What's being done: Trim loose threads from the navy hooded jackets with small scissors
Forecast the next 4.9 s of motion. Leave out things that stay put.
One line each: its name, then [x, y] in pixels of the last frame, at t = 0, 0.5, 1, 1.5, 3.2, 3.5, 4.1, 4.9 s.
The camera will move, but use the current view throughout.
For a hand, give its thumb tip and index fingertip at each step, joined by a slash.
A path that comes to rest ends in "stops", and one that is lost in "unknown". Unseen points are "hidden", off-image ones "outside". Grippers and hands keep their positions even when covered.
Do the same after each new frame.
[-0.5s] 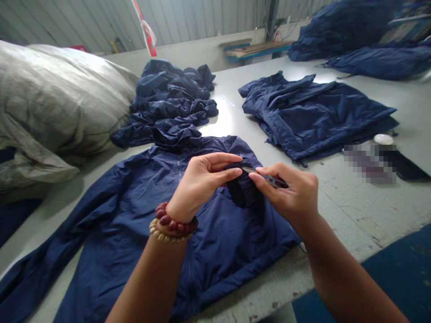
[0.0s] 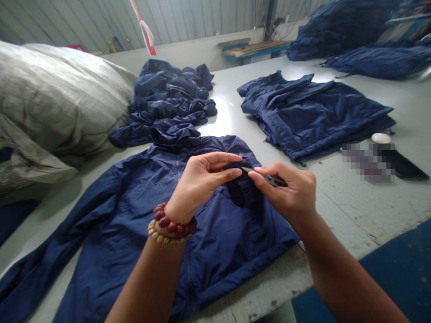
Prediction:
small thread snips: [263, 176] [271, 175] [266, 176] [279, 170] outside outside outside outside
navy hooded zip jacket: [178, 220] [175, 219] [176, 221] [176, 222] outside outside outside [198, 293]
left hand: [248, 171]/[243, 158] [245, 170]/[241, 157] [254, 180]/[250, 166] [251, 178]/[247, 165] outside outside outside outside
right hand: [250, 176]/[255, 174] [255, 174]/[260, 172] [247, 178]/[249, 168] [260, 167]/[260, 169] outside outside outside outside

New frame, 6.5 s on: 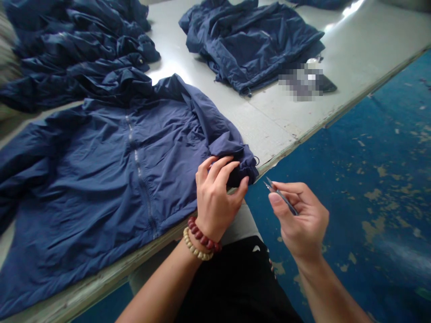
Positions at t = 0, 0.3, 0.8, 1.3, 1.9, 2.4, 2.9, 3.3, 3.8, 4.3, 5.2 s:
small thread snips: [281, 196] [282, 195] [281, 202] [280, 202] [278, 202] [272, 192] [253, 200] [226, 201] [216, 199] [316, 222] [243, 216]
navy hooded zip jacket: [139, 170] [138, 169] [137, 171] [138, 169] [137, 170] [131, 167] [123, 174] [124, 176] [116, 173] [124, 171] [124, 171]
left hand: [244, 177]/[241, 164] [242, 176]/[241, 173] [241, 183]/[242, 184] [241, 185]/[242, 184] [241, 185]/[241, 184] [234, 187]/[235, 185] [209, 200]/[203, 180] [203, 205]/[199, 185] [195, 210]/[188, 186] [296, 249]/[301, 208] [202, 255]/[216, 244]
right hand: [269, 194]/[271, 187] [264, 194]/[270, 182] [260, 201]/[265, 185] [259, 201]/[263, 187] [258, 199]/[260, 190] [274, 192]/[256, 194] [227, 200]/[231, 197] [195, 198]/[200, 189] [187, 195]/[188, 197] [290, 213]/[286, 215] [229, 225]/[231, 191]

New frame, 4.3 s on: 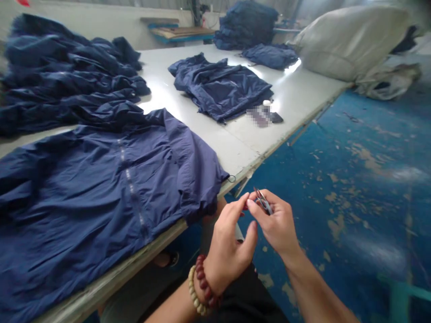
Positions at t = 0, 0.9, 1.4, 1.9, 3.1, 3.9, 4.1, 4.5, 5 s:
small thread snips: [263, 203] [222, 212] [189, 131] hidden outside hidden outside [175, 122] [139, 140]
navy hooded zip jacket: [128, 179] [128, 179] [107, 183] hidden [135, 180] [24, 204] outside [121, 184] [112, 168]
left hand: [253, 222]/[252, 194] [191, 233]/[201, 224] [134, 214]/[119, 192] [69, 184]/[96, 172] outside unknown
right hand: [248, 199]/[247, 203] [211, 220]/[212, 195] [174, 134]/[183, 141] unknown

